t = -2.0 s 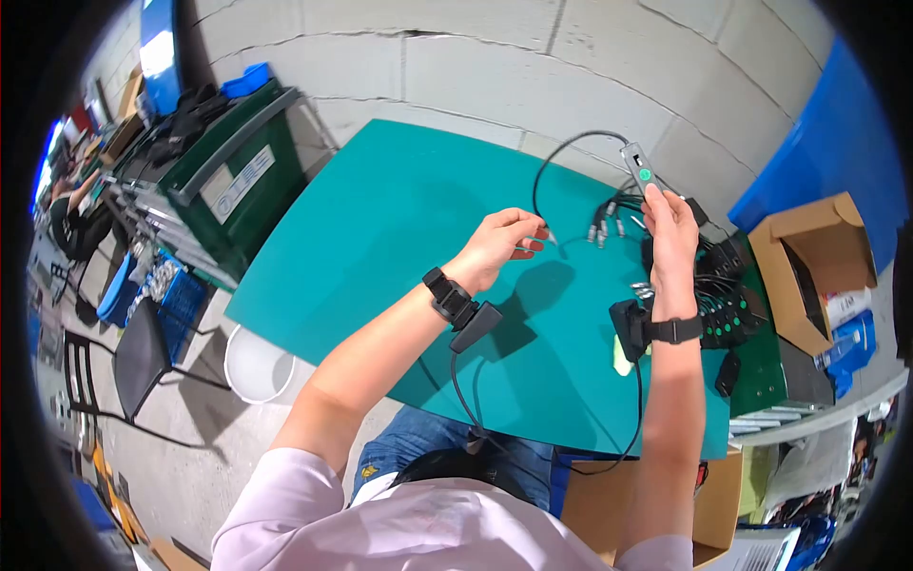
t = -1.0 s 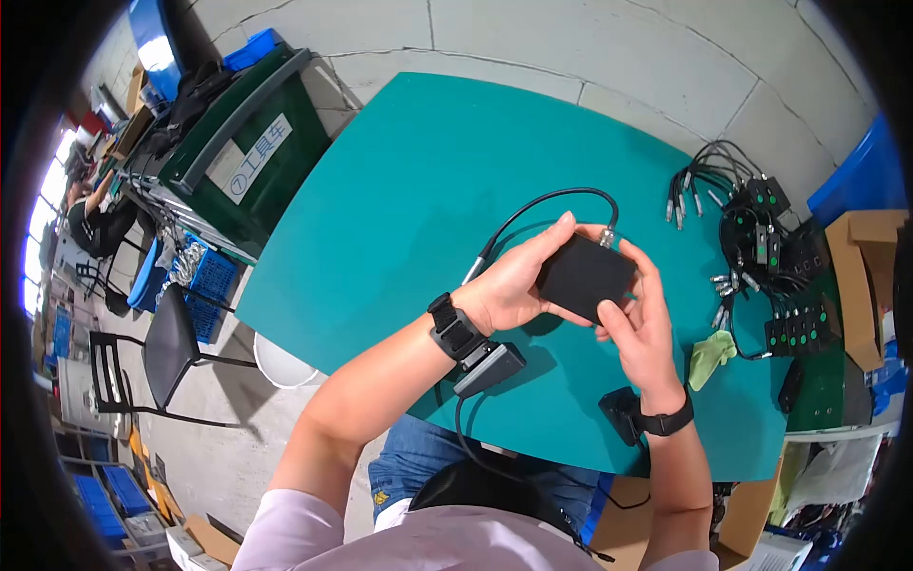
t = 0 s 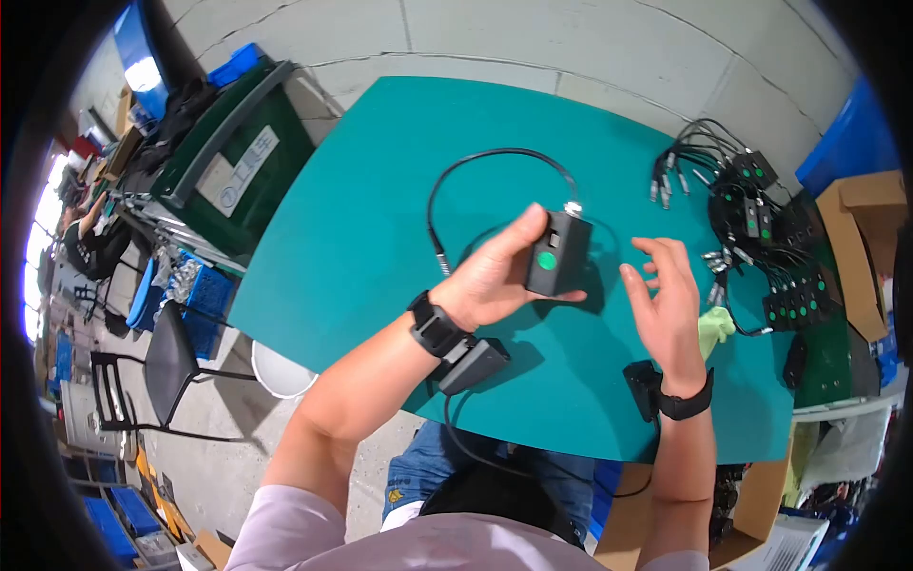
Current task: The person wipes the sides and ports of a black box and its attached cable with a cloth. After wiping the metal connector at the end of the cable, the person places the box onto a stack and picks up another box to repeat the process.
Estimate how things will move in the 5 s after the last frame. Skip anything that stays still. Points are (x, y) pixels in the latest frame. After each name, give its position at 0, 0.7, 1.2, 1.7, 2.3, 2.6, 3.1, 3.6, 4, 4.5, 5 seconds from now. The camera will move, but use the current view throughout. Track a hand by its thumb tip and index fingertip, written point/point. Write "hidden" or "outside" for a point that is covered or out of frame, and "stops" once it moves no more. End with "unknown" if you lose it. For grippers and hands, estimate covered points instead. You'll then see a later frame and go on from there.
black box with attached cable: (559, 254) (555, 254) (568, 275) (564, 260) (563, 258) (565, 261) (570, 268) (568, 264) (573, 266) (567, 265) (549, 247)
light green cloth: (715, 328) (627, 263) (603, 279) (582, 274) (576, 284) (576, 283) (590, 286) (582, 284) (590, 281) (579, 286) (597, 288)
left hand: (531, 202)/(582, 223) (532, 205)/(575, 226) (554, 229)/(572, 227) (570, 238)/(557, 222) (570, 239)/(550, 215) (569, 235)/(557, 222) (563, 232)/(563, 220) (573, 240)/(561, 220) (577, 242)/(564, 222) (575, 246)/(560, 222) (510, 197)/(563, 217)
right hand: (628, 268)/(639, 245) (653, 264)/(654, 244) (609, 272)/(621, 254) (591, 291)/(588, 259) (588, 302)/(581, 273) (590, 299)/(581, 274) (599, 301)/(591, 273) (592, 306)/(584, 275) (595, 305)/(587, 274) (595, 304)/(584, 275) (611, 287)/(611, 263)

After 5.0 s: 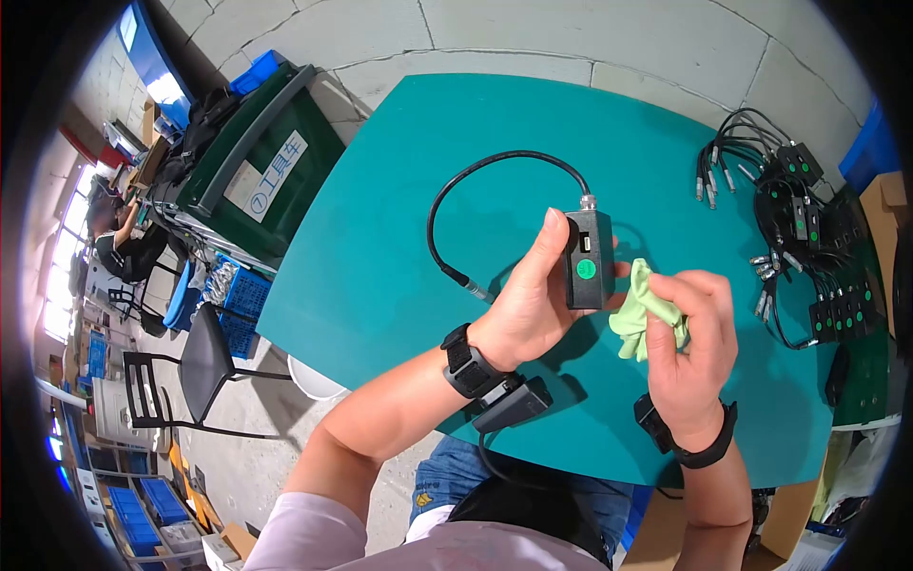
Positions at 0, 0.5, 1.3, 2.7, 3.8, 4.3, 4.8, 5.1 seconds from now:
black box with attached cable: (588, 260) (604, 274) (608, 270) (574, 242) (614, 276) (616, 278) (609, 262) (581, 243)
light green cloth: (641, 313) (638, 314) (623, 310) (641, 321) (650, 312) (637, 304) (622, 308) (638, 321)
left hand: (542, 204)/(603, 224) (577, 228)/(589, 210) (616, 266)/(594, 217) (518, 194)/(598, 216) (596, 234)/(602, 222) (623, 263)/(605, 224) (584, 222)/(600, 224) (515, 194)/(608, 223)
right hand: (656, 306)/(657, 281) (648, 311)/(650, 284) (639, 322)/(629, 289) (650, 322)/(651, 295) (657, 313)/(658, 282) (641, 321)/(633, 286) (635, 331)/(623, 299) (648, 320)/(652, 296)

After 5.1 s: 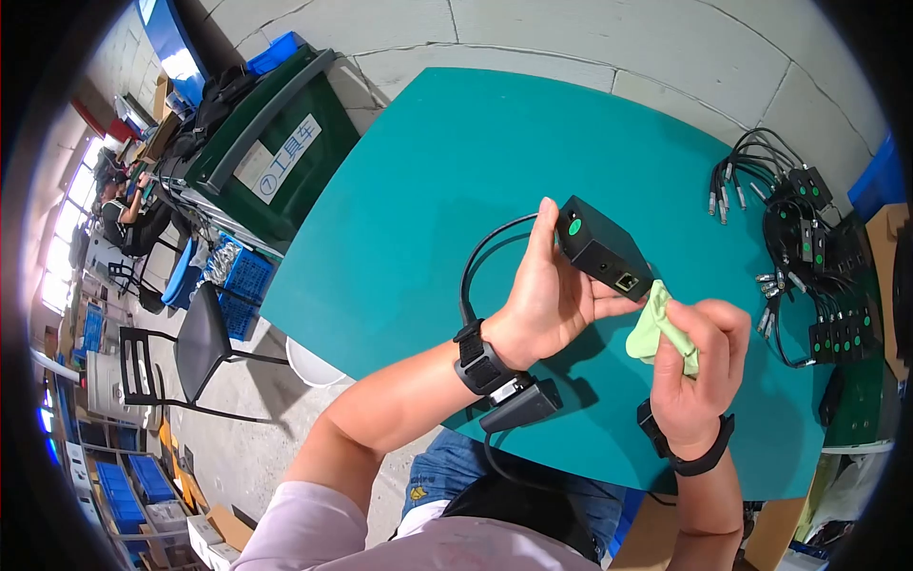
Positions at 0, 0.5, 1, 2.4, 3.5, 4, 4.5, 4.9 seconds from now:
black box with attached cable: (602, 248) (603, 253) (605, 255) (619, 260) (607, 252) (609, 250) (603, 241) (593, 237)
light green cloth: (655, 328) (652, 329) (651, 333) (634, 312) (649, 303) (636, 293) (651, 297) (662, 320)
left hand: (542, 194)/(629, 230) (547, 201)/(637, 240) (547, 200)/(637, 240) (568, 218)/(635, 246) (560, 214)/(633, 239) (565, 215)/(625, 237) (559, 206)/(626, 228) (530, 186)/(626, 211)
right hand: (664, 328)/(671, 305) (659, 329)/(666, 304) (663, 323)/(673, 302) (643, 329)/(641, 291) (657, 321)/(656, 282) (650, 310)/(648, 280) (659, 303)/(658, 275) (688, 290)/(681, 268)

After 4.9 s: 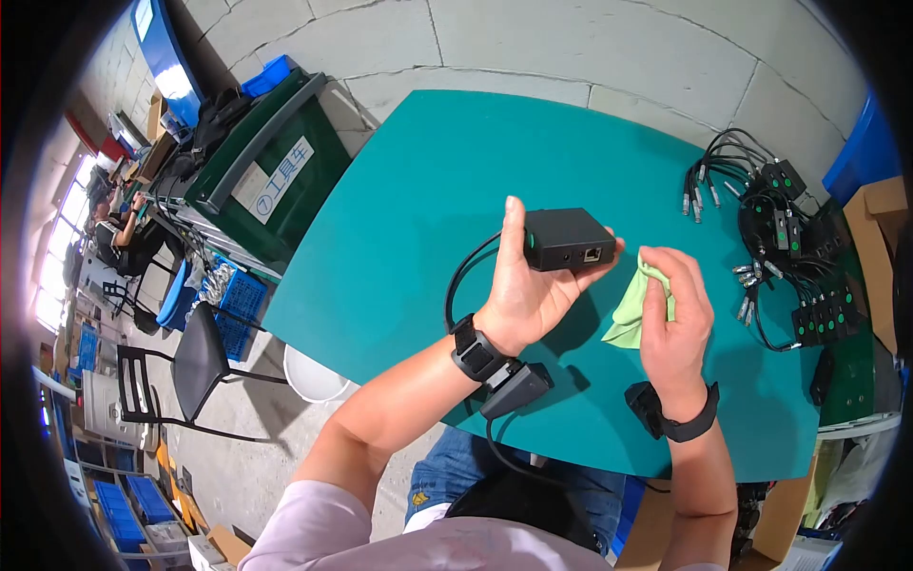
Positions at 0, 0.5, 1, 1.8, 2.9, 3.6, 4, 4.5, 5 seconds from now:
black box with attached cable: (568, 238) (519, 192) (475, 157) (545, 199) (603, 254) (599, 244) (624, 272) (620, 283) (613, 280)
light green cloth: (635, 307) (596, 371) (537, 376) (607, 328) (662, 291) (644, 305) (667, 299) (670, 292) (675, 286)
left hand: (511, 197)/(596, 214) (486, 165)/(530, 167) (430, 136)/(483, 117) (533, 173)/(543, 163) (581, 235)/(606, 217) (591, 237)/(584, 201) (614, 281)/(622, 232) (586, 225)/(636, 233) (593, 236)/(634, 233)
right hand: (657, 278)/(648, 259) (560, 349)/(565, 338) (526, 320)/(501, 318) (604, 299)/(594, 277) (675, 288)/(684, 265) (650, 289)/(653, 266) (672, 277)/(673, 257) (682, 272)/(681, 254) (690, 283)/(697, 261)

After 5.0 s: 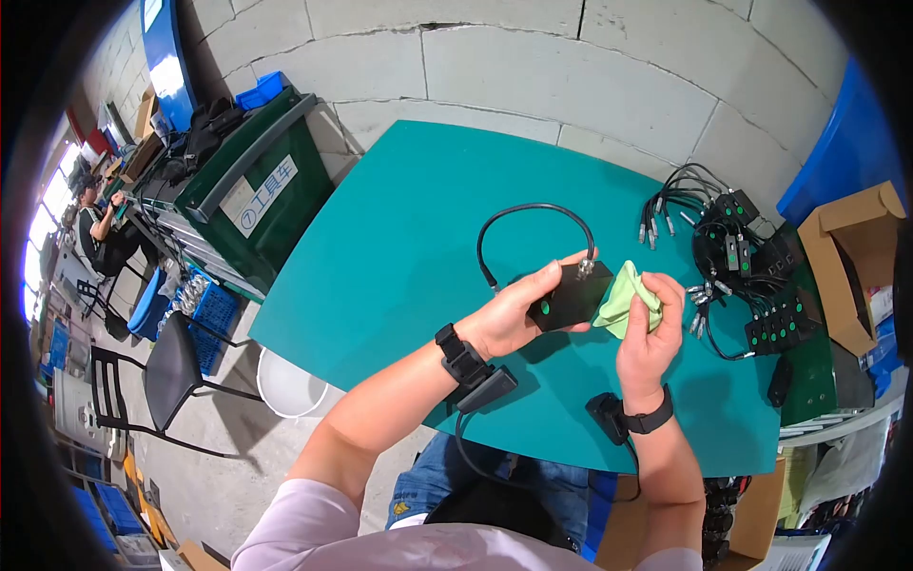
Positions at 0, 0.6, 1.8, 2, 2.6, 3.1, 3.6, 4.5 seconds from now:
black box with attached cable: (572, 295) (567, 300) (578, 299) (572, 307) (572, 308) (587, 297) (577, 297) (580, 318)
light green cloth: (625, 300) (581, 295) (625, 338) (622, 329) (620, 326) (629, 322) (614, 326) (637, 332)
left hand: (555, 259)/(590, 258) (541, 249)/(594, 265) (583, 339)/(599, 274) (583, 342)/(608, 285) (578, 332)/(597, 283) (587, 317)/(605, 273) (569, 312)/(586, 268) (582, 340)/(610, 304)
right hand: (638, 297)/(643, 279) (570, 330)/(560, 305) (622, 307)/(622, 291) (601, 309)/(607, 288) (603, 304)/(608, 294) (615, 296)/(616, 283) (600, 298)/(599, 281) (610, 323)/(614, 303)

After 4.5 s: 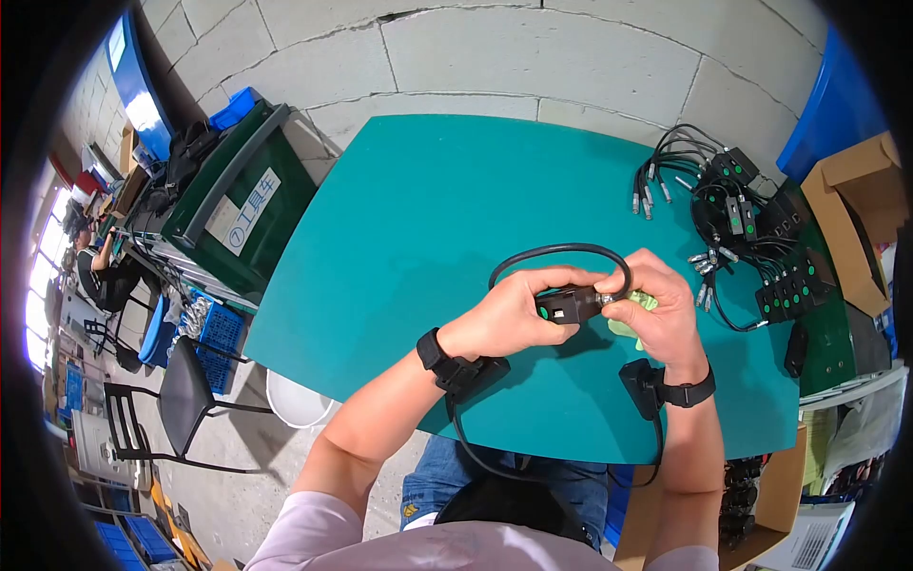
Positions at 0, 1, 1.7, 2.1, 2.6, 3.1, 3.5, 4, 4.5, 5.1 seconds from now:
black box with attached cable: (568, 305) (556, 271) (565, 289) (563, 260) (542, 270) (549, 275) (543, 275) (549, 263) (554, 268) (563, 279)
light green cloth: (632, 315) (580, 279) (612, 284) (614, 310) (570, 327) (555, 267) (575, 253) (540, 286) (612, 270) (592, 304)
left hand: (572, 329)/(600, 286) (561, 305)/(582, 235) (570, 317)/(593, 257) (556, 270)/(550, 212) (535, 235)/(536, 210) (520, 227)/(569, 229) (510, 224)/(567, 225) (506, 219)/(566, 223) (582, 301)/(561, 219) (584, 319)/(573, 239)
right hand: (602, 308)/(603, 286) (602, 300)/(586, 274) (635, 276)/(627, 255) (623, 278)/(609, 248) (576, 308)/(577, 266) (558, 316)/(544, 287) (582, 299)/(569, 274) (563, 319)/(544, 301) (624, 268)/(632, 231) (604, 280)/(606, 251)

